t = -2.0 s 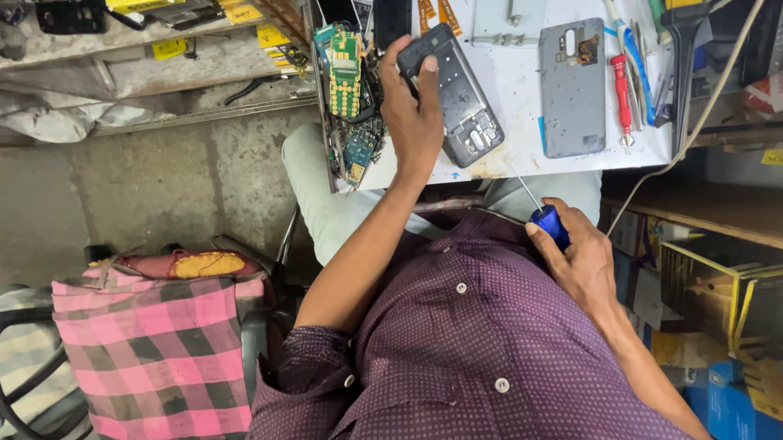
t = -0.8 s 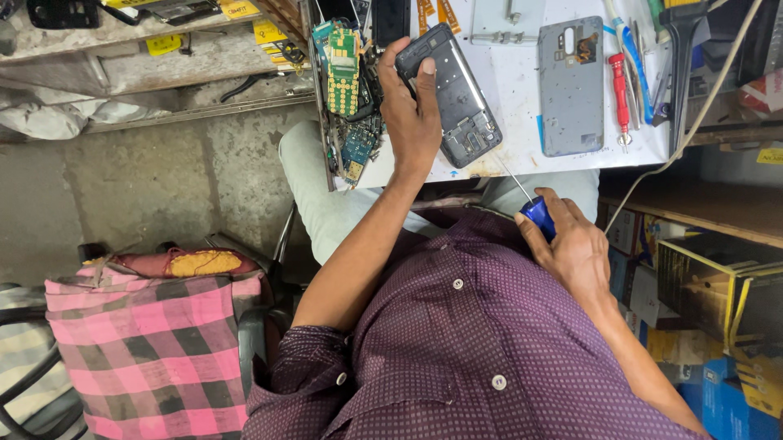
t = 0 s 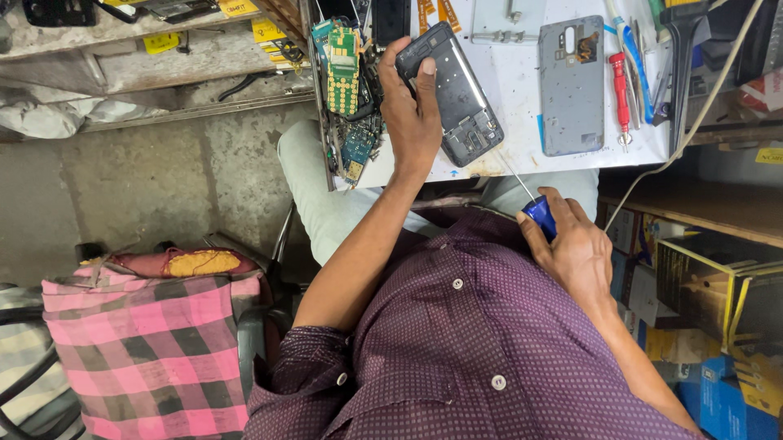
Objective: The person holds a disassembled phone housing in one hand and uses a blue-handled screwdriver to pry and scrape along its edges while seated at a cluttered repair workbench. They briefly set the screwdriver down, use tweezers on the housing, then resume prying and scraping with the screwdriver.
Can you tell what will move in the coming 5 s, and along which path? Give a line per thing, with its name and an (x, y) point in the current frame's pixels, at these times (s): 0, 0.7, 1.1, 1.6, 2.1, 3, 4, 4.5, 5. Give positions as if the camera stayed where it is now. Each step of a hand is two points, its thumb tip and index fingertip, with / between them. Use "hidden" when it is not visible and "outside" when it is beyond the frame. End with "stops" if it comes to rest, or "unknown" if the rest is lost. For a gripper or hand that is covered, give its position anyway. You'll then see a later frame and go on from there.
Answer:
black phone housing: (450, 94) (446, 94) (446, 95) (441, 80) (431, 59) (427, 58) (426, 89) (417, 101) (409, 101)
blue-handled screwdriver: (540, 216) (541, 211) (539, 211) (540, 200) (525, 184) (517, 177) (518, 213) (505, 226) (486, 232)
left hand: (428, 65)/(407, 41) (429, 60)/(408, 34) (427, 58)/(406, 34) (419, 38)/(397, 17) (408, 16)/outside (405, 14)/outside (407, 50)/(387, 28) (398, 67)/(378, 45) (411, 62)/(399, 28)
right hand: (521, 218)/(542, 189) (519, 211)/(542, 182) (518, 212)/(539, 183) (521, 198)/(534, 180) (505, 181)/(524, 164) (498, 172)/(516, 156) (497, 215)/(517, 187) (485, 230)/(507, 200) (467, 238)/(481, 201)

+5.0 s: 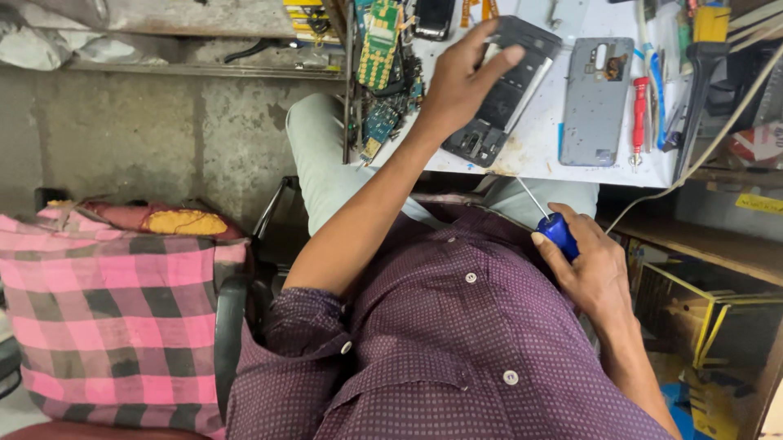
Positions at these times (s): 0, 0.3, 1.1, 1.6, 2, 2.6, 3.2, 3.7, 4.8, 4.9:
black phone housing: (502, 92) (493, 105) (492, 107) (503, 86) (523, 78) (552, 64) (576, 54) (563, 56) stops
blue-handled screwdriver: (557, 233) (525, 238) (530, 247) (605, 213) (616, 198) (656, 172) (752, 150) (686, 123) (663, 140) (664, 140)
left hand: (520, 51)/(507, 16) (523, 71)/(505, 32) (516, 62)/(506, 33) (475, 83)/(440, 46) (490, 77)/(455, 42) (514, 73)/(487, 62) (542, 74)/(517, 43) (533, 71)/(526, 48) (531, 56)/(523, 52) (532, 58)/(522, 54)
right hand: (536, 238)/(554, 203) (506, 242)/(523, 209) (511, 254)/(527, 222) (591, 211)/(599, 191) (602, 194)/(608, 176) (648, 156)/(642, 151) (740, 144)/(732, 119) (669, 118)/(676, 101) (652, 132)/(649, 130) (654, 132)/(650, 130)

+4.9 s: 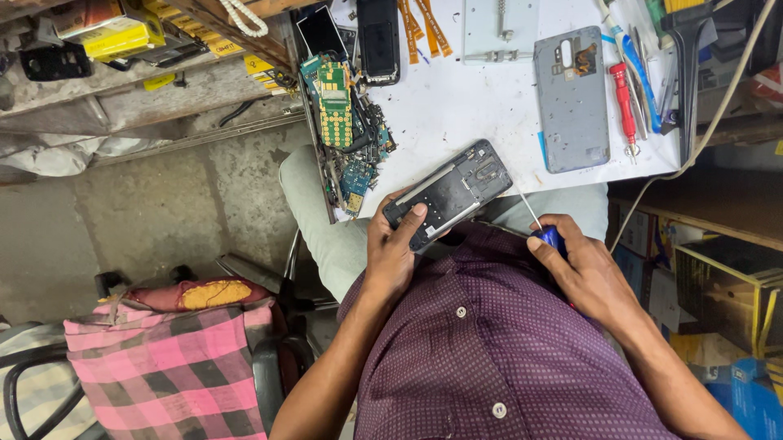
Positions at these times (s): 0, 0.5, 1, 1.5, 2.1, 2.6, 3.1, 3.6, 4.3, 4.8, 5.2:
black phone housing: (448, 194) (435, 191) (454, 162) (479, 149) (484, 134) (488, 139) (487, 144) stops
blue-handled screwdriver: (547, 241) (554, 243) (551, 272) (576, 268) (581, 277) (577, 282) (567, 281) (558, 280) (553, 279) stops
left hand: (420, 206)/(420, 191) (413, 196)/(402, 174) (440, 148)/(428, 117) (468, 132)/(465, 95) (478, 124)/(462, 87) (482, 113)/(465, 90) (477, 118)/(463, 96) (472, 117)/(459, 95) (471, 116)/(456, 95) stops
right hand: (532, 241)/(540, 227) (534, 250)/(553, 222) (532, 277)/(546, 254) (554, 267)/(574, 241) (557, 282)/(576, 249) (556, 285)/(575, 254) (545, 284)/(565, 251) (537, 283)/(556, 251) (533, 283)/(551, 251) (532, 284)/(547, 254) (529, 284)/(544, 254)

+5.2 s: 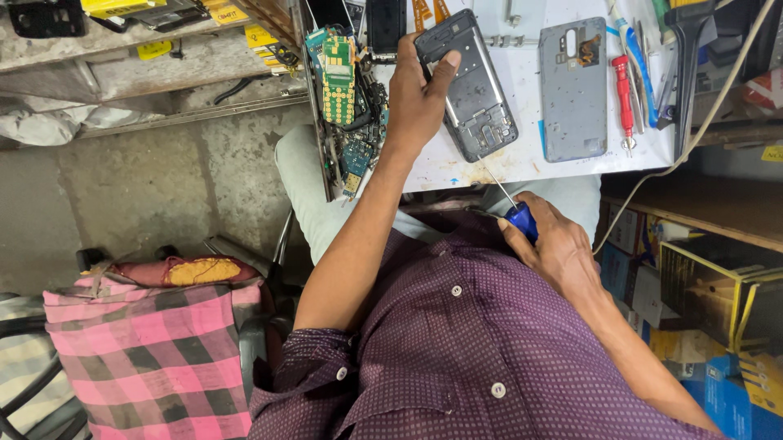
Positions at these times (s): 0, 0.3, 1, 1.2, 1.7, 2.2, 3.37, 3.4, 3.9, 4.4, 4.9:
blue-handled screwdriver: (521, 220) (519, 225) (525, 223) (525, 224) (526, 231) (542, 224) (536, 228) (535, 228) (545, 220) stops
right hand: (502, 224)/(518, 197) (501, 229)/(515, 200) (506, 228)/(522, 201) (506, 230)/(523, 202) (506, 235)/(520, 208) (523, 225)/(541, 200) (517, 227)/(535, 203) (517, 227)/(535, 204) (524, 218)/(546, 193) (526, 216)/(548, 195) (530, 215)/(549, 196)

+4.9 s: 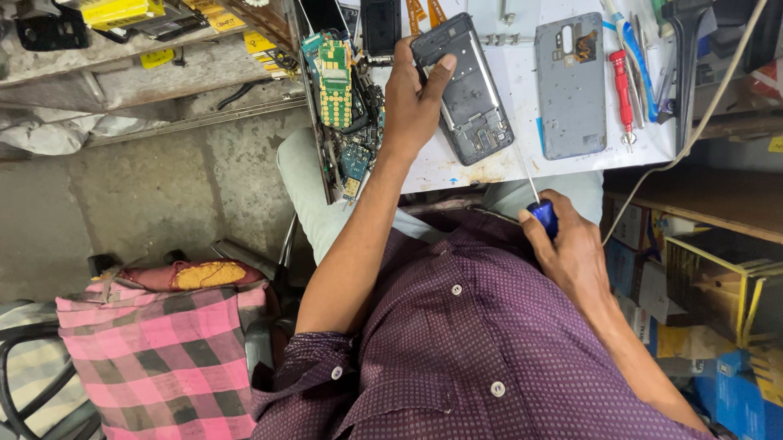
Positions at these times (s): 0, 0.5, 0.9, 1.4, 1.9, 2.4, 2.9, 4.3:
black phone housing: (462, 89) (463, 87) (463, 88) (464, 87) (463, 86) (463, 88) (453, 131) (455, 153)
blue-handled screwdriver: (543, 219) (540, 220) (539, 222) (538, 219) (532, 222) (524, 228) (557, 239) (536, 232)
left hand: (450, 59)/(437, 41) (452, 55)/(437, 38) (451, 59)/(437, 41) (453, 56)/(438, 37) (451, 57)/(436, 40) (453, 62)/(438, 42) (426, 132)/(404, 113) (425, 153)/(408, 137)
right hand: (524, 216)/(543, 197) (520, 220)/(541, 194) (519, 222)/(539, 196) (518, 220)/(538, 195) (512, 224)/(530, 199) (505, 232)/(518, 206) (536, 245)/(553, 215) (515, 235)/(536, 209)

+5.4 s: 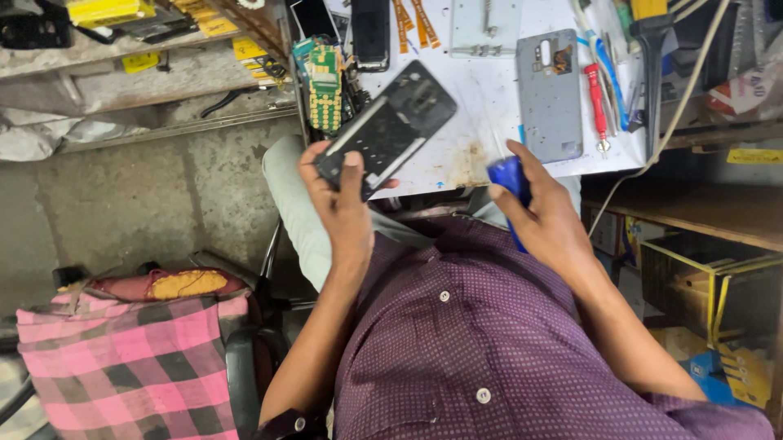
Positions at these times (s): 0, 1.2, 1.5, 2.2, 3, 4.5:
black phone housing: (385, 131) (403, 134) (412, 130) (418, 128) (406, 124) (395, 120)
blue-handled screwdriver: (510, 189) (513, 100) (522, 95) stops
metal tweezers: (609, 103) (609, 103) (612, 100) (617, 95) (584, 224) (474, 190)
grey phone back cover: (549, 95) (569, 77) (562, 61) stops
left hand: (350, 156)/(331, 143) (393, 176)/(384, 157) (401, 171)/(390, 150) (408, 168)/(396, 146) (414, 147)/(391, 123) (401, 127)/(376, 98)
right hand: (493, 190)/(511, 141) (510, 94)/(538, 48) (553, 74)/(577, 50) (633, 107)/(639, 108) (668, 185)/(661, 186) (449, 164)/(443, 144)

